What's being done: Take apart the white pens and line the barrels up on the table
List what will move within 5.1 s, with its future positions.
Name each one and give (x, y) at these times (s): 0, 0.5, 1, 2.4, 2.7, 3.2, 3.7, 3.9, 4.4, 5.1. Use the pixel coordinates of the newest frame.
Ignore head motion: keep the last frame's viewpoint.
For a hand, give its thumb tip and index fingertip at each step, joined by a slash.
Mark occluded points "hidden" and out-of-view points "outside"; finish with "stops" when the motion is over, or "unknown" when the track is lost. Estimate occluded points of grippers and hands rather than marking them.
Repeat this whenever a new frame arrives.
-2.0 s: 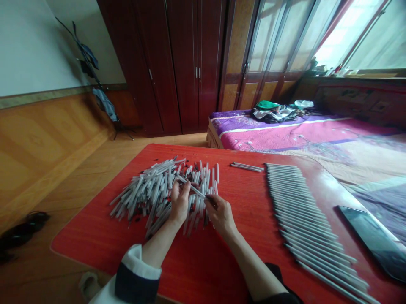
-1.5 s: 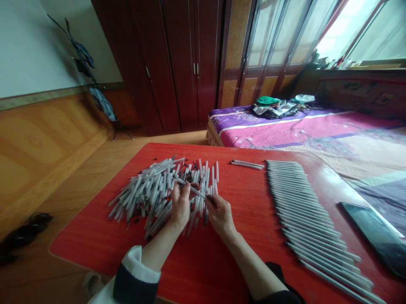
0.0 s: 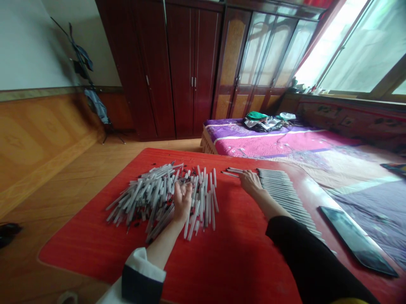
white pen with black end: (233, 175) (237, 173) (237, 172) (242, 175) stops
white pen barrel: hidden hidden hidden (190, 215) (190, 214) (186, 207) (178, 194) (174, 188) (176, 185) (186, 192)
thin black ink refill: hidden hidden hidden hidden hidden hidden hidden hidden (190, 177) (199, 179)
left hand: (191, 184)/(187, 180) (188, 182)/(184, 179) (185, 181)/(182, 179) (194, 202)/(189, 201) (190, 199)/(187, 199) (188, 198)/(185, 200) (180, 184)/(181, 185) (174, 180)/(175, 181) (180, 181)/(181, 182) (192, 186)/(190, 186)
right hand: (242, 178)/(239, 179) (246, 175)/(242, 173) (247, 175)/(242, 174) (194, 224)/(189, 225) (196, 215)/(192, 213) (199, 193)/(198, 194) (195, 181)/(196, 184) (191, 179)/(189, 180) (195, 181)/(193, 184) (201, 178)/(197, 179)

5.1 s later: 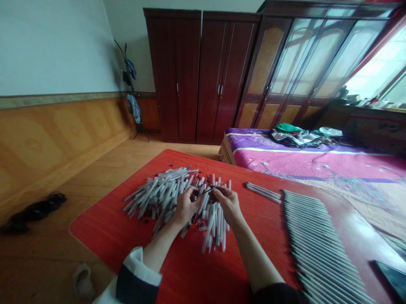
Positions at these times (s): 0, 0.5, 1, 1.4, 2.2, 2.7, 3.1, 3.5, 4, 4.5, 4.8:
white pen barrel: (196, 200) (194, 209) (193, 208) (192, 209) (186, 194) (188, 194) (193, 207) stops
thin black ink refill: (211, 189) (229, 179) (220, 183) (216, 186) hidden hidden hidden hidden hidden hidden hidden
small pen tip: hidden hidden hidden hidden hidden (201, 210) (212, 185) (209, 188) stops
left hand: (204, 195)/(201, 195) (202, 195)/(202, 193) (202, 197)/(204, 194) (203, 197)/(204, 195) (193, 189)/(192, 186) (195, 190)/(194, 187) (204, 197)/(204, 195) stops
right hand: (214, 189)/(210, 189) (238, 176)/(235, 178) (228, 179)/(226, 181) (221, 182)/(219, 184) (205, 220)/(203, 221) (203, 213)/(201, 214) (213, 188)/(211, 185) (210, 190)/(209, 186) (210, 191)/(210, 187) stops

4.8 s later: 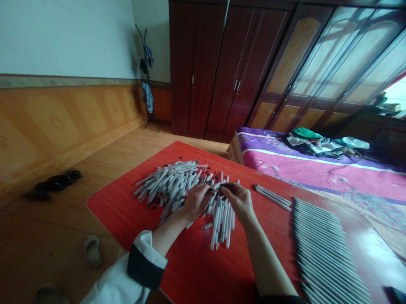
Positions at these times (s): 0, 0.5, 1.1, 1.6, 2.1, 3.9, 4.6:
white pen barrel: (201, 202) (201, 202) (201, 202) (202, 202) (201, 202) (195, 182) (195, 182)
left hand: (214, 194)/(214, 192) (214, 193)/(213, 191) (214, 194)/(214, 192) (214, 195)/(214, 192) (215, 195)/(214, 191) (201, 181)/(202, 178) (191, 174)/(191, 175)
right hand: (221, 188)/(219, 187) (220, 187)/(218, 184) (221, 186)/(219, 185) (220, 187)/(219, 188) (221, 187)/(220, 191) (212, 196)/(215, 201) (209, 203)/(211, 204)

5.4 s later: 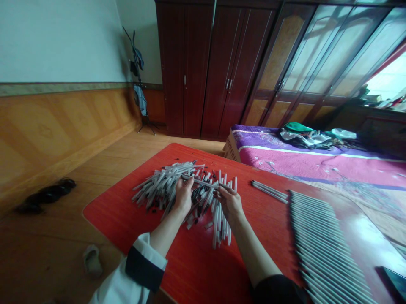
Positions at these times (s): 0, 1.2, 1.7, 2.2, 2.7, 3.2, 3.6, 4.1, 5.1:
white pen barrel: (200, 182) (204, 187) (206, 185) (261, 191) (264, 190) (269, 194) stops
white pen barrel: hidden hidden hidden hidden hidden hidden hidden (180, 223) (196, 190)
left hand: (194, 178)/(191, 176) (199, 179)/(197, 180) (208, 185)/(207, 185) (194, 187)/(192, 178) (192, 187)/(192, 177) (184, 181)/(184, 174) (182, 181)/(183, 173) (182, 180)/(183, 172) (200, 192)/(202, 186)
right hand: (219, 187)/(220, 186) (213, 193)/(212, 193) (216, 192)/(213, 192) (273, 198)/(269, 199) (274, 197)/(271, 197) (211, 207)/(208, 208) (184, 224)/(187, 226) (185, 225)/(187, 229) (200, 194)/(198, 192)

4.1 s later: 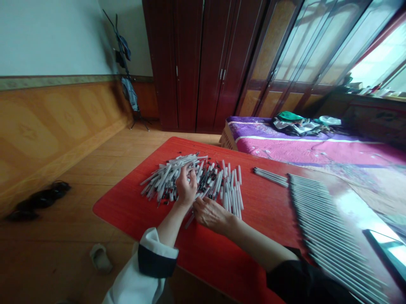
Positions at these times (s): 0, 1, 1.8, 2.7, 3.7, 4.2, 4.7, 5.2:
white pen barrel: (193, 211) (206, 179) (198, 174) (210, 182) (210, 179) (211, 180) (214, 180) (205, 175)
thin black ink refill: hidden hidden hidden (218, 177) (240, 165) (235, 168) (226, 171) hidden
left hand: (193, 171)/(193, 163) (211, 180)/(212, 175) (204, 168)/(205, 168) (217, 180)/(218, 180) (214, 178)/(218, 174) (214, 179)/(218, 175) (217, 178)/(220, 175) (211, 173)/(211, 173)
right hand: (199, 212)/(201, 216) (210, 183)/(208, 181) (209, 197)/(210, 200) (222, 179)/(219, 181) (250, 161)/(245, 165) (242, 163)/(238, 167) (228, 171)/(225, 174) (218, 202)/(216, 202)

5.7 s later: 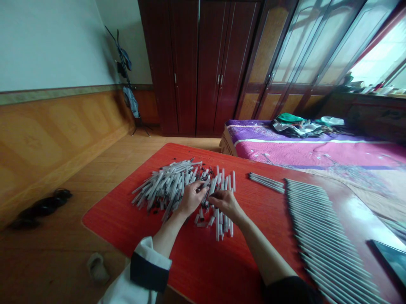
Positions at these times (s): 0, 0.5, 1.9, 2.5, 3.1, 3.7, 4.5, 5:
white pen barrel: (200, 189) (207, 195) (208, 192) stops
small pen tip: (209, 198) (216, 196) (218, 186) (221, 183) (218, 186) stops
left hand: (207, 188)/(209, 184) (216, 197)/(218, 199) (214, 193)/(216, 190) stops
right hand: (208, 198)/(208, 204) (217, 193)/(218, 201) (219, 186)/(216, 186) (222, 185)/(219, 182) (221, 187)/(216, 184) (220, 188)/(215, 186) (219, 187)/(217, 187) (219, 187)/(219, 190)

